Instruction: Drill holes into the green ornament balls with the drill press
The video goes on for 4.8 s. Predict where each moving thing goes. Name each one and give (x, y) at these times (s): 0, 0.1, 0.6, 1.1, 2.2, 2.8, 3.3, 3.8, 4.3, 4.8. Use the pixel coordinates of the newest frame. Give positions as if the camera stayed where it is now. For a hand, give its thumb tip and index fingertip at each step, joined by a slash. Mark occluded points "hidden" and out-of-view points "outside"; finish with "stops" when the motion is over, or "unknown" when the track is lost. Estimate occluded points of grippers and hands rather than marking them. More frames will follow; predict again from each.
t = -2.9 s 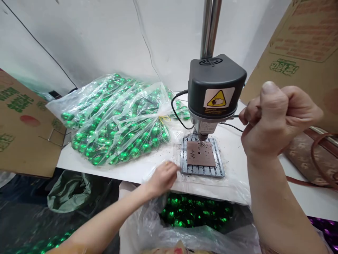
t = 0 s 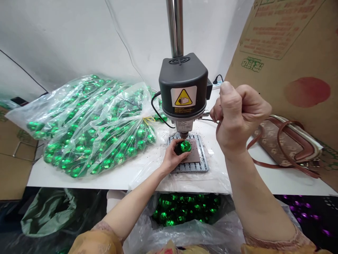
shiny green ornament ball: (185, 147) (186, 147) (186, 147) (186, 148) (185, 200) hidden hidden hidden hidden hidden
shiny green ornament ball: hidden hidden hidden hidden hidden hidden (162, 120) (173, 144) (183, 145) (186, 148)
drill press lever with red knob: (212, 114) (211, 114) (210, 119) (210, 122) (211, 112) (207, 110) (208, 109) (213, 114) stops
left hand: (190, 152)/(184, 141) (190, 153)/(184, 141) (190, 154)/(184, 142) (190, 153)/(184, 142) (188, 205)/(188, 189) (161, 124)/(162, 121) (165, 116)/(161, 114) (174, 145)/(170, 138) (187, 151)/(180, 137) (190, 152)/(184, 141)
right hand: (227, 88)/(230, 115) (226, 90)/(232, 117) (225, 115)/(233, 137) (221, 129)/(228, 145) (222, 75)/(227, 104) (222, 76)/(222, 106) (221, 75)/(224, 106) (226, 78)/(225, 111) (226, 80)/(227, 110) (228, 87)/(226, 118)

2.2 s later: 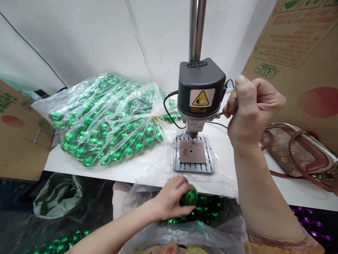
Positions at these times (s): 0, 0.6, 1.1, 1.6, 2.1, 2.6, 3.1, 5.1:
shiny green ornament ball: hidden hidden (171, 119) (181, 143) (190, 145) (192, 147) (193, 147) hidden
drill press lever with red knob: (224, 113) (221, 111) (222, 109) (227, 115) (229, 115) (229, 116) (224, 120) (220, 110)
left hand: (192, 203)/(192, 187) (169, 123)/(170, 121) (174, 116)/(170, 114) (182, 144)/(178, 137) (193, 151)/(188, 137) (197, 152)/(191, 142) (196, 153)/(191, 142) (172, 121)/(173, 119)
right hand: (239, 79)/(241, 106) (239, 80)/(237, 108) (239, 79)/(238, 108) (244, 83)/(239, 112) (243, 84)/(240, 112) (244, 91)/(239, 119) (238, 119)/(241, 141) (239, 79)/(240, 106)

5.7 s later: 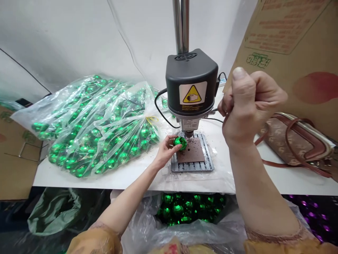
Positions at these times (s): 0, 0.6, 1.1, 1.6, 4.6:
shiny green ornament ball: (181, 143) (190, 146) (190, 146) (190, 146) hidden
drill press lever with red knob: (220, 109) (222, 109) (219, 115) (219, 120) (216, 110)
left hand: (181, 144)/(178, 137) (193, 153)/(187, 140) (194, 154)/(188, 140) (194, 154)/(188, 140) (171, 128)/(170, 122)
right hand: (239, 71)/(239, 104) (242, 73)/(240, 105) (237, 106)/(243, 132) (231, 122)/(238, 142) (233, 90)/(239, 117)

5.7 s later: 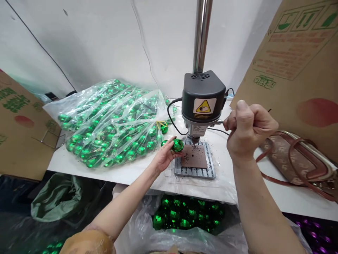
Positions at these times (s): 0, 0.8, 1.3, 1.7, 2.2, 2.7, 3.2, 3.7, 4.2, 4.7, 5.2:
shiny green ornament ball: (177, 145) (192, 151) (194, 151) (194, 151) (194, 151) (192, 152) hidden hidden hidden hidden hidden
shiny green ornament ball: (165, 144) (165, 144) (165, 144) (165, 144) (165, 144) (165, 144) (165, 144) (183, 149) (190, 149) (194, 152) (195, 151)
left hand: (174, 140)/(177, 136) (196, 156)/(192, 145) (199, 158)/(193, 145) (199, 159)/(193, 146) (199, 159)/(193, 146) (197, 158)/(190, 148) (174, 170)/(177, 163) (183, 149)/(181, 142) (193, 152)/(190, 142) (198, 159)/(194, 145) (198, 159)/(193, 146)
right hand: (240, 104)/(241, 127) (241, 104)/(245, 126) (241, 103)/(244, 127) (239, 119)/(244, 139) (230, 136)/(237, 152) (238, 94)/(239, 119) (240, 94)/(242, 118) (241, 94)/(242, 119) (243, 96)/(243, 119) (241, 99)/(242, 123) (237, 124)/(243, 144)

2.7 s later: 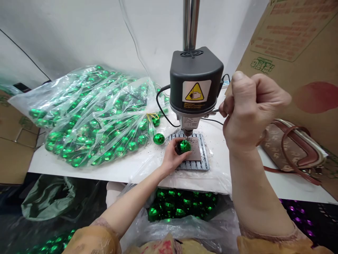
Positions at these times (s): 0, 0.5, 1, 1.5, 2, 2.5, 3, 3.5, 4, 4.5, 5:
shiny green ornament ball: (159, 139) (159, 139) (175, 143) (183, 143) (188, 145) (188, 145) (188, 145) (188, 145) hidden hidden hidden
shiny green ornament ball: (156, 121) (156, 121) (156, 121) (156, 121) (156, 121) (156, 121) (156, 121) (156, 121) (156, 121) (156, 121) (166, 134)
drill press lever with red knob: (221, 110) (220, 111) (222, 110) (222, 111) (222, 111) (220, 118) (219, 120) (220, 116) (219, 112) stops
left hand: (191, 152)/(183, 141) (167, 166)/(169, 158) (176, 144)/(173, 135) (186, 146)/(184, 135) (191, 153)/(187, 138) (191, 153)/(186, 140) (191, 153)/(186, 140) (192, 152)/(186, 139) (163, 224)/(164, 206) (163, 124)/(165, 123) (164, 128)/(163, 127)
right hand: (239, 75)/(239, 109) (242, 75)/(243, 108) (243, 75)/(242, 108) (247, 77)/(243, 109) (244, 82)/(242, 114) (236, 116)/(241, 139) (230, 126)/(236, 145) (236, 108)/(239, 134) (242, 82)/(239, 113) (241, 85)/(238, 115) (242, 87)/(241, 117)

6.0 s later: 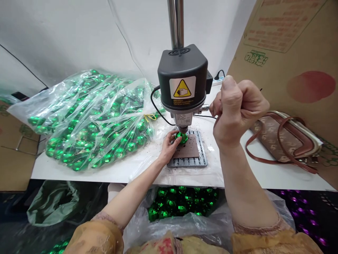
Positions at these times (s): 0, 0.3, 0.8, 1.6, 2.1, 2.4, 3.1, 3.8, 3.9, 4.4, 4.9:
shiny green ornament ball: (182, 138) (181, 139) (185, 142) (184, 142) (184, 141) (184, 141) (168, 208) hidden hidden hidden hidden
drill press lever with red knob: (211, 108) (211, 108) (212, 108) (208, 111) (209, 114) (209, 116) (207, 107) (214, 92) (214, 93) (215, 93) (206, 124)
left hand: (181, 136)/(179, 131) (179, 138)/(180, 131) (187, 147)/(183, 137) (187, 147)/(183, 138) (187, 147)/(183, 138) (187, 147)/(183, 138) (178, 212)/(177, 197) (161, 209)/(163, 198) (161, 209)/(161, 197) (157, 228)/(151, 229) (146, 226)/(134, 227)
right hand: (228, 80)/(231, 109) (228, 80)/(232, 110) (227, 82)/(232, 111) (225, 108)/(231, 131) (219, 120)/(227, 139) (216, 127)/(223, 142) (222, 68)/(228, 99) (216, 45)/(220, 62) (216, 43)/(221, 61) (220, 45)/(212, 60) (219, 187)/(205, 178)

